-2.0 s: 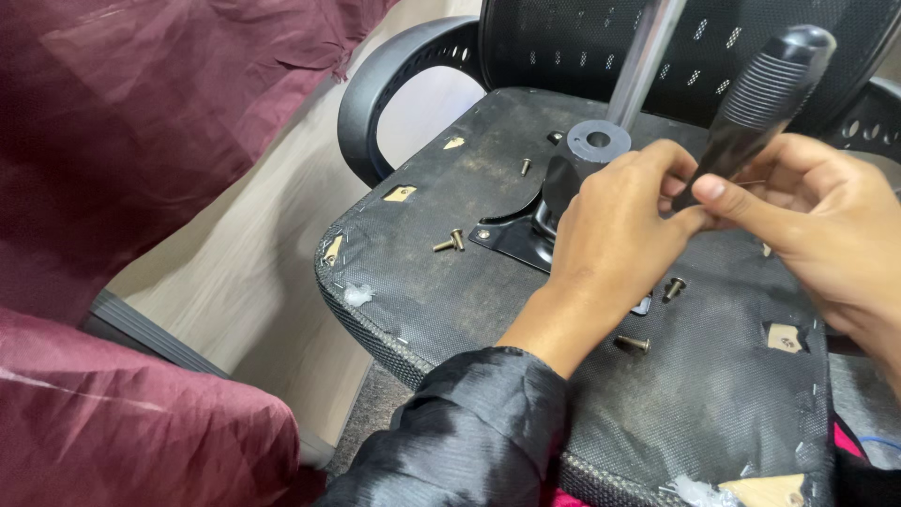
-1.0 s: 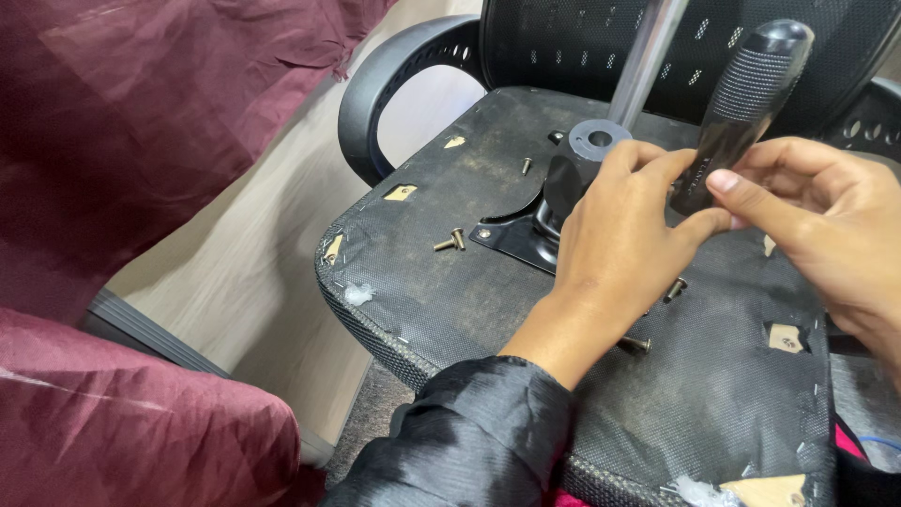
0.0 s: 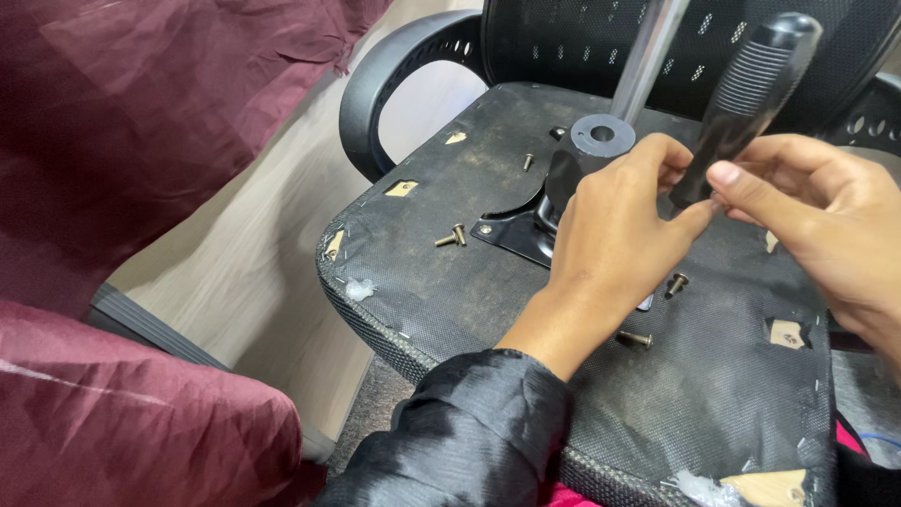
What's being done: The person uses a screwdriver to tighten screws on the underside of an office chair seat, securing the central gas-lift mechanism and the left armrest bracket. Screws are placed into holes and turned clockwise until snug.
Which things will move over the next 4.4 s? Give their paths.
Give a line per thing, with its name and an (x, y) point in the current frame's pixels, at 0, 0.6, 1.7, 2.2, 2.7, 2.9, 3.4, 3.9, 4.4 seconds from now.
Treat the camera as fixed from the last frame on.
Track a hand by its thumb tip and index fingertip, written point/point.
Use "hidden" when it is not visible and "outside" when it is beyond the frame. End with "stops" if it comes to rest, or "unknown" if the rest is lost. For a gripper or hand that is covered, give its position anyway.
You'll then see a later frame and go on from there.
left hand: (720, 202)/(685, 159) (708, 208)/(690, 166) (711, 207)/(683, 143) (717, 213)/(686, 159) (706, 198)/(688, 152) (716, 210)/(689, 149) (729, 220)/(697, 152) (714, 206)/(692, 167) (716, 200)/(687, 163)
right hand: (724, 178)/(721, 160) (714, 189)/(720, 163) (712, 188)/(725, 165) (717, 188)/(719, 169) (717, 185)/(711, 165) (718, 184)/(715, 168) (707, 188)/(713, 174) (717, 185)/(729, 170) (719, 180)/(719, 168)

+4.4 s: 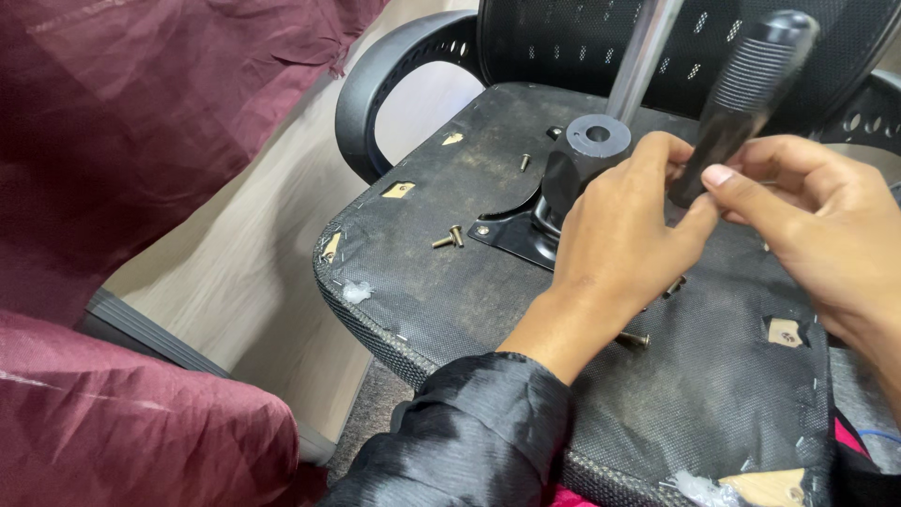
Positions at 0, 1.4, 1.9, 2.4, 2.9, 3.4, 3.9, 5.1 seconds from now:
black-handled screwdriver: (735, 121) (754, 130) (763, 140) (756, 133) (748, 133) (732, 132) (747, 136) (764, 135)
left hand: (713, 199)/(683, 162) (722, 213)/(705, 146) (727, 218)/(701, 178) (726, 216)/(695, 173) (720, 214)/(688, 160) (712, 211)/(672, 152) (723, 225)/(683, 159) (726, 226)/(703, 167)
right hand: (716, 178)/(716, 167) (729, 186)/(738, 163) (711, 186)/(727, 156) (716, 192)/(723, 159) (706, 195)/(705, 163) (699, 197)/(712, 166) (705, 195)/(715, 160) (717, 196)/(724, 166)

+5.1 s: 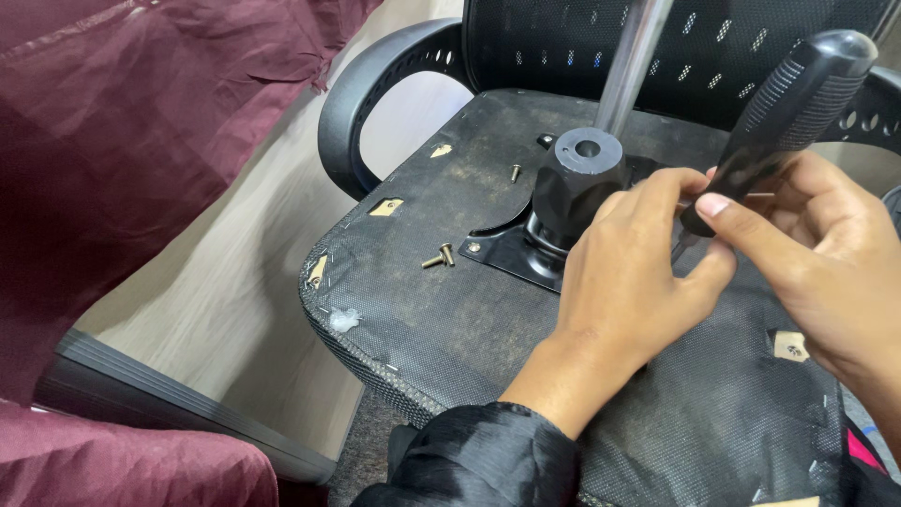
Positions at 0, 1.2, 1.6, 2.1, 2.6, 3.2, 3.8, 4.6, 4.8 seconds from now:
black-handled screwdriver: (762, 148) (741, 148) (751, 149) (771, 157) (785, 159) (773, 147) (777, 151) (756, 147) (739, 150)
left hand: (726, 245)/(699, 183) (716, 240)/(682, 207) (720, 244)/(685, 174) (736, 241)/(703, 203) (738, 247)/(708, 203) (724, 238)/(706, 176) (717, 239)/(701, 166) (721, 227)/(689, 171) (721, 247)/(687, 179)
right hand: (714, 211)/(721, 179) (704, 209)/(717, 179) (712, 208)/(718, 179) (709, 209)/(726, 172) (716, 205)/(741, 176) (731, 210)/(730, 175) (716, 203)/(738, 178) (714, 207)/(720, 178) (711, 211)/(717, 178)

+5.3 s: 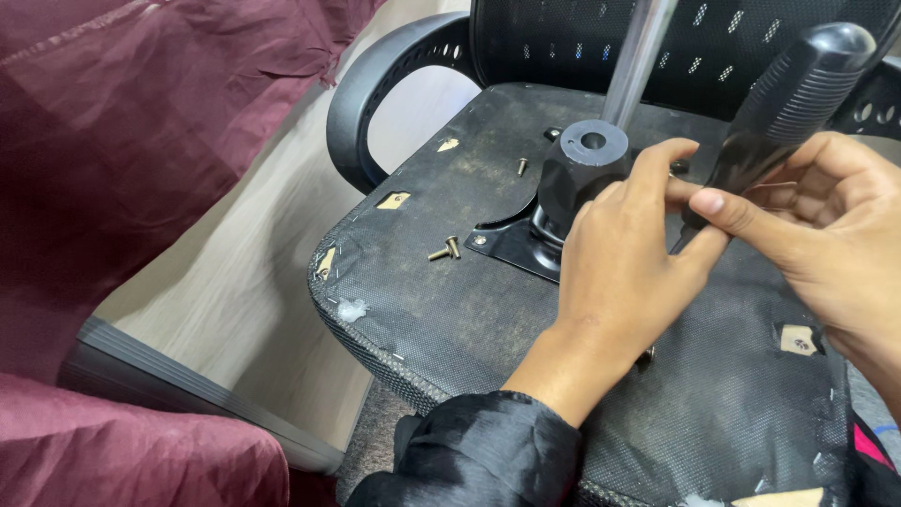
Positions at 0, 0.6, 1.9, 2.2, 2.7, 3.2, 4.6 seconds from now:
black-handled screwdriver: (760, 142) (767, 141) (743, 130) (738, 136) (758, 129) (770, 138) (744, 137)
left hand: (721, 227)/(689, 149) (732, 227)/(708, 187) (728, 235)/(694, 172) (723, 218)/(686, 181) (725, 223)/(704, 179) (719, 226)/(695, 193) (718, 228)/(696, 190)
right hand: (710, 197)/(732, 161) (717, 190)/(742, 169) (730, 185)/(736, 157) (710, 194)/(722, 157) (718, 190)/(722, 158) (719, 185)/(720, 150) (704, 198)/(718, 155)

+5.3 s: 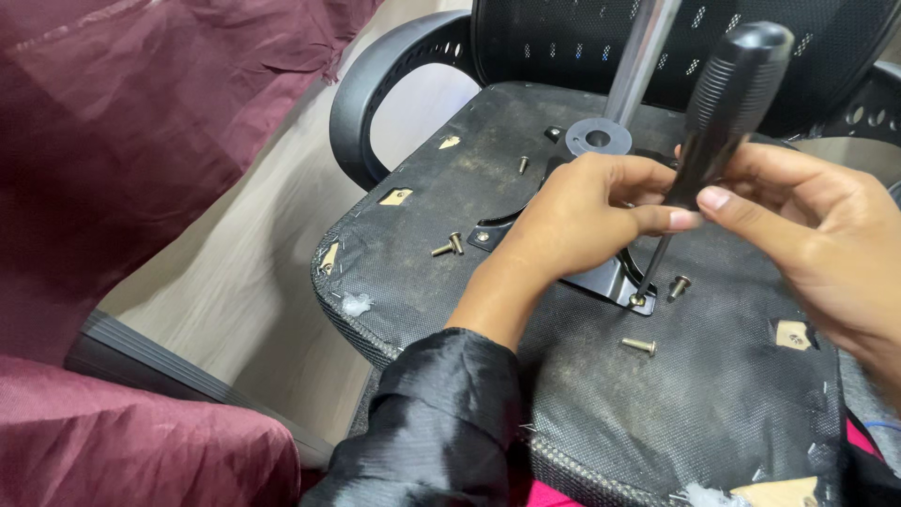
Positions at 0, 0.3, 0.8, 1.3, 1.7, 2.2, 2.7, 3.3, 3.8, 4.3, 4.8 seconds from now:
black-handled screwdriver: (712, 139) (712, 138) (711, 132) (721, 133) (736, 132) (742, 133) (739, 134) (726, 123) (718, 125) (737, 134) (744, 129)
left hand: (686, 224)/(678, 191) (701, 235)/(701, 181) (694, 218)/(673, 184) (701, 213)/(672, 173) (701, 218)/(691, 163) (718, 217)/(691, 176) (716, 214)/(685, 164) (693, 214)/(683, 155) (700, 205)/(682, 133) (709, 217)/(692, 148) (725, 223)/(693, 154)
right hand: (709, 199)/(691, 163) (699, 199)/(700, 162) (692, 194)/(692, 155) (684, 192)/(705, 167) (693, 187)/(698, 159) (707, 179)/(712, 163) (694, 190)/(716, 165) (705, 189)/(717, 153) (700, 192)/(711, 157) (694, 191)/(712, 168) (709, 183)/(718, 163)

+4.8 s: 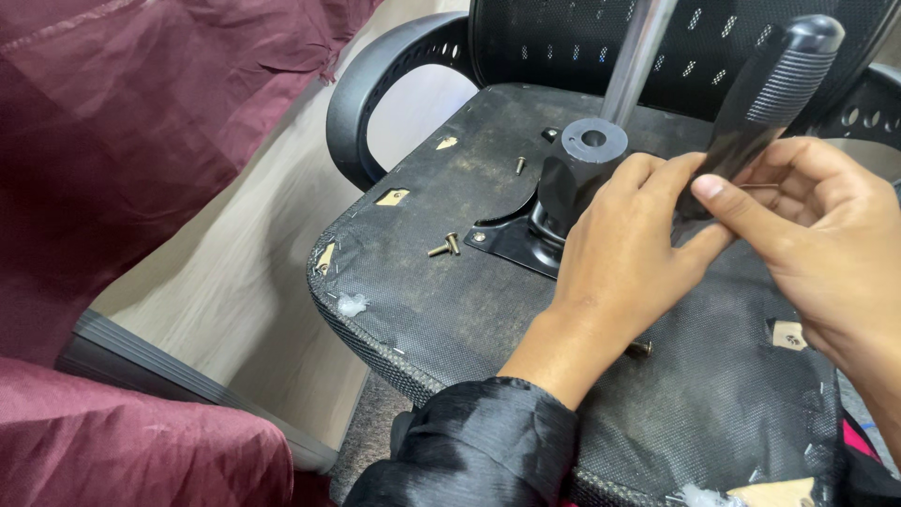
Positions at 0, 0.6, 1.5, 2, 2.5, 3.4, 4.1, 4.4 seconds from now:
black-handled screwdriver: (745, 131) (744, 133) (730, 130) stops
left hand: (726, 225)/(694, 155) (712, 221)/(680, 150) (717, 222)/(687, 160) (713, 207)/(692, 166) (708, 218)/(685, 182) (690, 218)/(686, 168) (675, 246)/(677, 236) (674, 249)/(675, 239)
right hand: (710, 185)/(719, 165) (700, 190)/(709, 155) (709, 189)/(719, 166) (713, 192)/(711, 164) (694, 200)/(699, 173) (706, 200)/(699, 182) (711, 186)/(674, 174) (714, 189)/(674, 180)

